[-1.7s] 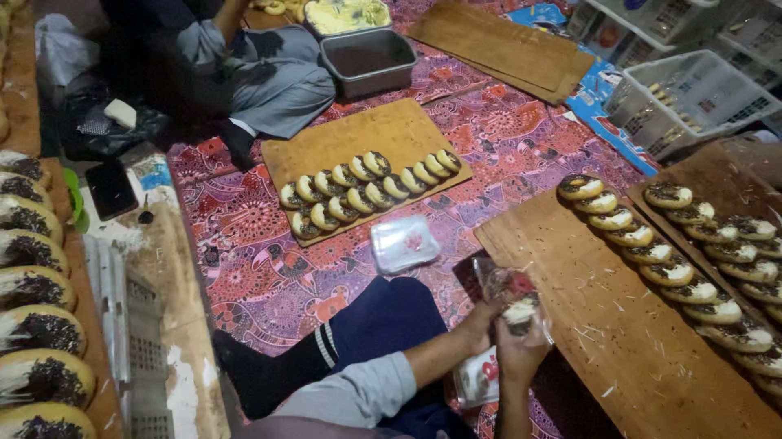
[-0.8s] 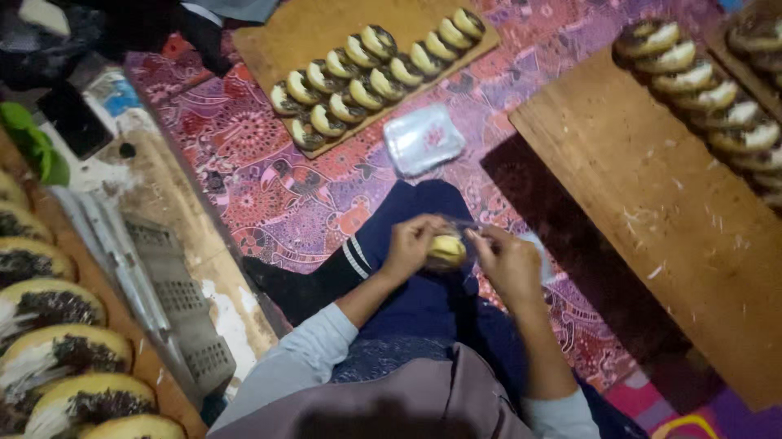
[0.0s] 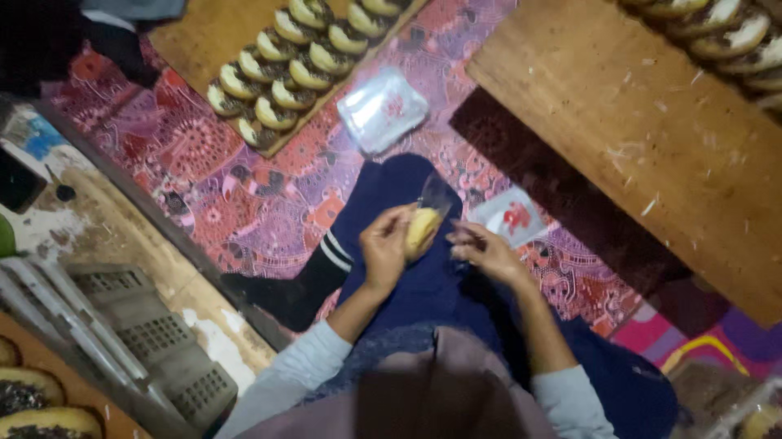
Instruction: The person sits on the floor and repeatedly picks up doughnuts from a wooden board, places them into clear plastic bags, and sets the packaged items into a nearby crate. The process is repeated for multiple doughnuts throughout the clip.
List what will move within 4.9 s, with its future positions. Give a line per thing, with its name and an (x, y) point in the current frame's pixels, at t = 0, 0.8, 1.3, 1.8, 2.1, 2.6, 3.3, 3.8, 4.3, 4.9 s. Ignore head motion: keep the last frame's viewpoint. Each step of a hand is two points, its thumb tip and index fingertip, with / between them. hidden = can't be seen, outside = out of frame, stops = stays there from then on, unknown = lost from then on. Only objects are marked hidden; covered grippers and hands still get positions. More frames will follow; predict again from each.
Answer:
chocolate and cheese doughnut: (422, 232) (416, 245) (432, 212) (553, 268) (549, 276) (541, 290) stops
clear plastic bag with red logo: (426, 222) (415, 240) (431, 212) (552, 269) (548, 277) (542, 292) stops
clear plastic bag with red logo: (510, 219) (510, 219) (510, 219) (512, 219) (527, 223) (509, 220) (521, 220) (515, 178) (415, 55) (429, 47)
left hand: (412, 212)/(416, 203) (390, 209)/(398, 212) (411, 214)/(408, 222) (491, 210)/(489, 193) (520, 209)/(522, 206) (492, 216)/(499, 204) (510, 201)/(513, 191) (501, 165)/(492, 137) (381, 34)/(398, 39) (395, 43)/(410, 24)
right hand: (456, 240)/(457, 208) (432, 210)/(427, 209) (461, 228)/(461, 231) (566, 250)/(582, 245) (527, 230)/(532, 213) (504, 234)/(513, 243) (521, 216)/(526, 210) (497, 189)/(504, 163) outside (450, 89)/(480, 48)

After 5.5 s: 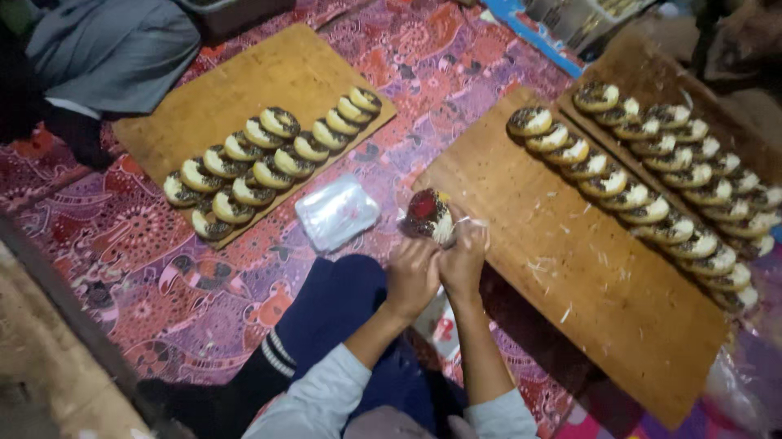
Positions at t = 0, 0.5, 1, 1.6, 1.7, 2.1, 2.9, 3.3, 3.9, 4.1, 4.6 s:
chocolate and cheese doughnut: (429, 217) (361, 329) (368, 336) (363, 353) (362, 355) (381, 361) (356, 348) (360, 316) (496, 371) (502, 382) (478, 354)
clear plastic bag with red logo: (429, 217) (364, 321) (370, 333) (362, 350) (361, 350) (379, 358) (353, 345) (357, 316) (492, 371) (497, 381) (470, 351)
left hand: (442, 262)/(434, 248) (352, 296)/(359, 292) (351, 316)/(355, 311) (342, 305)/(358, 313) (346, 308)/(355, 314) (351, 322)/(335, 316) (332, 308)/(340, 313) (330, 312)/(322, 328) (456, 350)/(453, 350) (487, 368)/(485, 368) (470, 346)/(473, 340)
right hand: (430, 243)/(454, 212) (383, 317)/(384, 306) (391, 305)/(394, 291) (400, 322)/(380, 321) (405, 316)/(386, 321) (390, 313)/(389, 308) (376, 315)/(368, 319) (382, 320)/(384, 333) (507, 363)/(500, 362) (517, 374)/(515, 376) (540, 390)/(547, 384)

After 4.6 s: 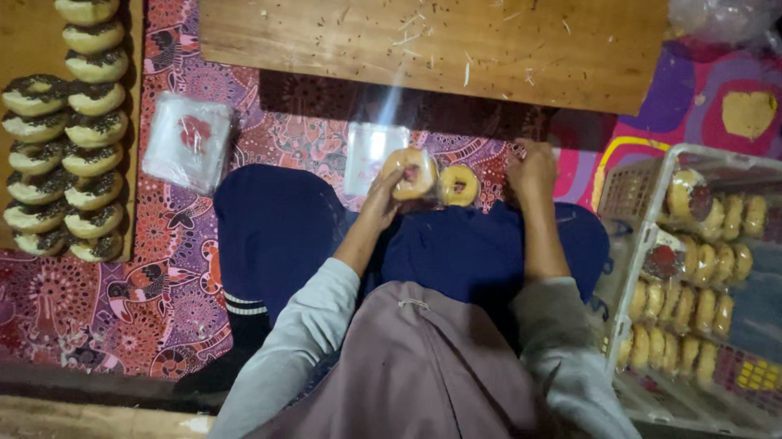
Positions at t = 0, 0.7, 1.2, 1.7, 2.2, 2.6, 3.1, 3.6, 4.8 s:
chocolate and cheese doughnut: (458, 185) (457, 178) (458, 174) (458, 168) (469, 202) (534, 203) (727, 200) (748, 197) (748, 197)
chocolate and cheese doughnut: (409, 173) (423, 180) (447, 186) (433, 182) (457, 209) (516, 212) hidden hidden hidden
clear plastic bag with red logo: (458, 185) (457, 178) (458, 174) (458, 168) (469, 202) (534, 203) (727, 200) (748, 197) (748, 197)
clear plastic bag with red logo: (409, 173) (423, 180) (447, 186) (433, 182) (457, 209) (516, 212) hidden hidden hidden
clear plastic bag with red logo: (373, 159) (373, 159) (373, 159) (373, 159) (373, 159) (373, 159) (373, 159) (373, 159) (391, 164)
left hand: (403, 170)/(408, 160) (407, 167)/(418, 163) (436, 170)/(441, 168) (388, 158)/(413, 163) (440, 203)/(443, 162) (514, 251)/(501, 210) (439, 240)/(437, 239) (433, 242)/(428, 238) (379, 151)/(375, 147)
right hand: (495, 160)/(500, 149) (448, 184)/(453, 159) (479, 169)/(481, 168) (451, 195)/(473, 152) (535, 197)/(550, 173) (544, 207)/(536, 189) (747, 205)/(739, 219) (668, 208)/(675, 202) (534, 215)/(544, 189)

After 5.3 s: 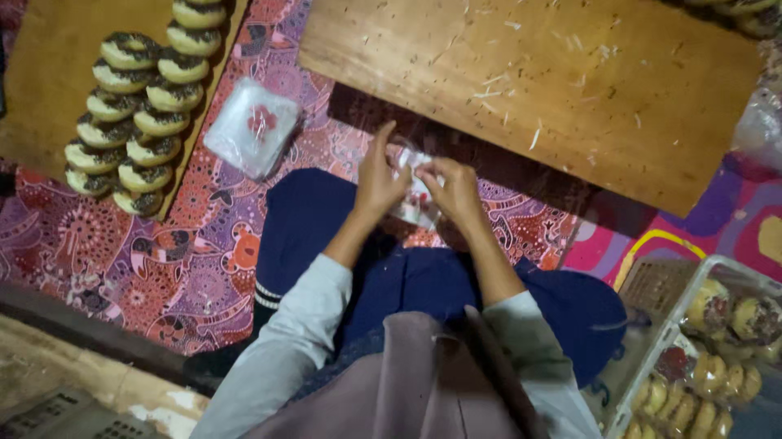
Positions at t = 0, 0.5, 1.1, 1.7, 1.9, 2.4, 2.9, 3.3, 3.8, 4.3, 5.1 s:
chocolate and cheese doughnut: hidden outside outside (316, 39) (324, 53) (290, 205) (269, 276) (268, 265) (293, 258) (318, 265) (297, 261)
clear plastic bag with red logo: (414, 183) (397, 96) (279, 12) (323, 42) (327, 55) (299, 203) (276, 270) (277, 255) (296, 253) (321, 261) (300, 260)
left hand: (407, 164)/(392, 125) (382, 121)/(366, 91) (260, 16)/(280, 3) (315, 49)/(343, 30) (369, 106)/(324, 82) (312, 216)/(314, 203) (292, 226)/(303, 223) (273, 233)/(283, 224) (258, 234)/(290, 225) (301, 242)/(312, 243) (311, 248)/(311, 232)
right hand: (422, 173)/(428, 163) (391, 124)/(394, 84) outside (333, 76)/(353, 18) (345, 82)/(367, 25) (328, 210)/(328, 182) (284, 240)/(261, 224) (374, 209)/(369, 193) (335, 235)/(323, 228) (340, 199)/(339, 197) (318, 218)/(312, 217)

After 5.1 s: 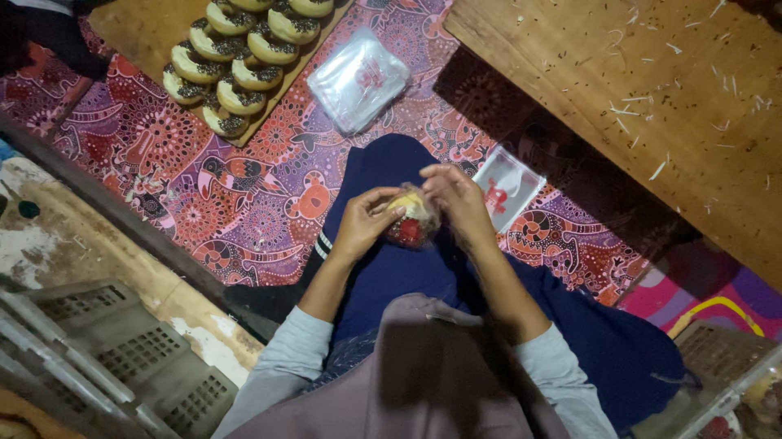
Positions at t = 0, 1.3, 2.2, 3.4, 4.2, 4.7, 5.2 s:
chocolate and cheese doughnut: (409, 218) (409, 224) (545, 197) (554, 228) stops
chocolate and cheese doughnut: hidden hidden hidden hidden outside (529, 7) (430, 194)
clear plastic bag with red logo: (409, 218) (409, 224) (545, 197) (554, 228) stops
clear plastic bag with red logo: (506, 189) (506, 189) (519, 180) (544, 106) outside outside (433, 188)
left hand: (402, 209)/(403, 193) (397, 193)/(401, 194) (506, 170)/(509, 156) (517, 132)/(505, 85) outside (511, 36)/(502, 4) (419, 184)/(422, 181)
right hand: (431, 180)/(422, 177) (451, 229)/(449, 200) (557, 200)/(556, 193) (517, 122)/(538, 82) outside (503, 45)/outside (454, 184)/(464, 180)

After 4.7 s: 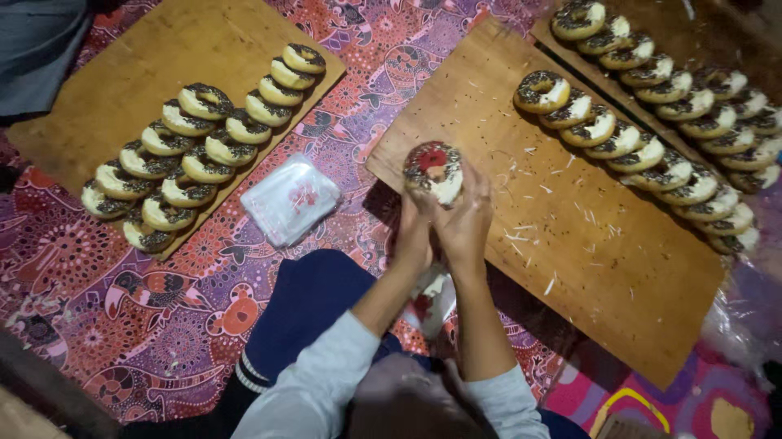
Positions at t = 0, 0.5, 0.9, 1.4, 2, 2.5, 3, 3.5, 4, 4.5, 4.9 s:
chocolate and cheese doughnut: (487, 337) (487, 337) (487, 337) (487, 337) (487, 337) (487, 337) (478, 334) (473, 340) (510, 346) (505, 362) (580, 395)
chocolate and cheese doughnut: (433, 173) (359, 322) (329, 351) (345, 325) (339, 309) (360, 321) (488, 315) (470, 317) (519, 353) (495, 344) (570, 404)
clear plastic bag with red logo: (487, 337) (487, 337) (487, 337) (487, 337) (487, 337) (487, 337) (478, 334) (473, 340) (510, 346) (505, 362) (580, 395)
clear plastic bag with red logo: (430, 171) (357, 327) (321, 356) (339, 328) (339, 316) (366, 327) (493, 319) (482, 325) (538, 370) (515, 361) (596, 423)
left hand: (420, 194)/(415, 164) (348, 314)/(352, 310) (323, 312)/(330, 305) (324, 322)/(326, 308) (302, 309)/(309, 315) (342, 332)/(339, 340) (475, 317)/(465, 313) (469, 310)/(467, 298) (496, 366)/(494, 312) (492, 358)/(484, 315) outside
right hand: (416, 197)/(460, 160) (382, 312)/(393, 305) (330, 333)/(326, 317) (374, 341)/(379, 304) (372, 300)/(369, 305) (419, 313)/(416, 306) (494, 309)/(499, 309) (516, 324)/(539, 309) (538, 357)/(534, 338) (528, 341)/(530, 335) (575, 400)/(563, 382)

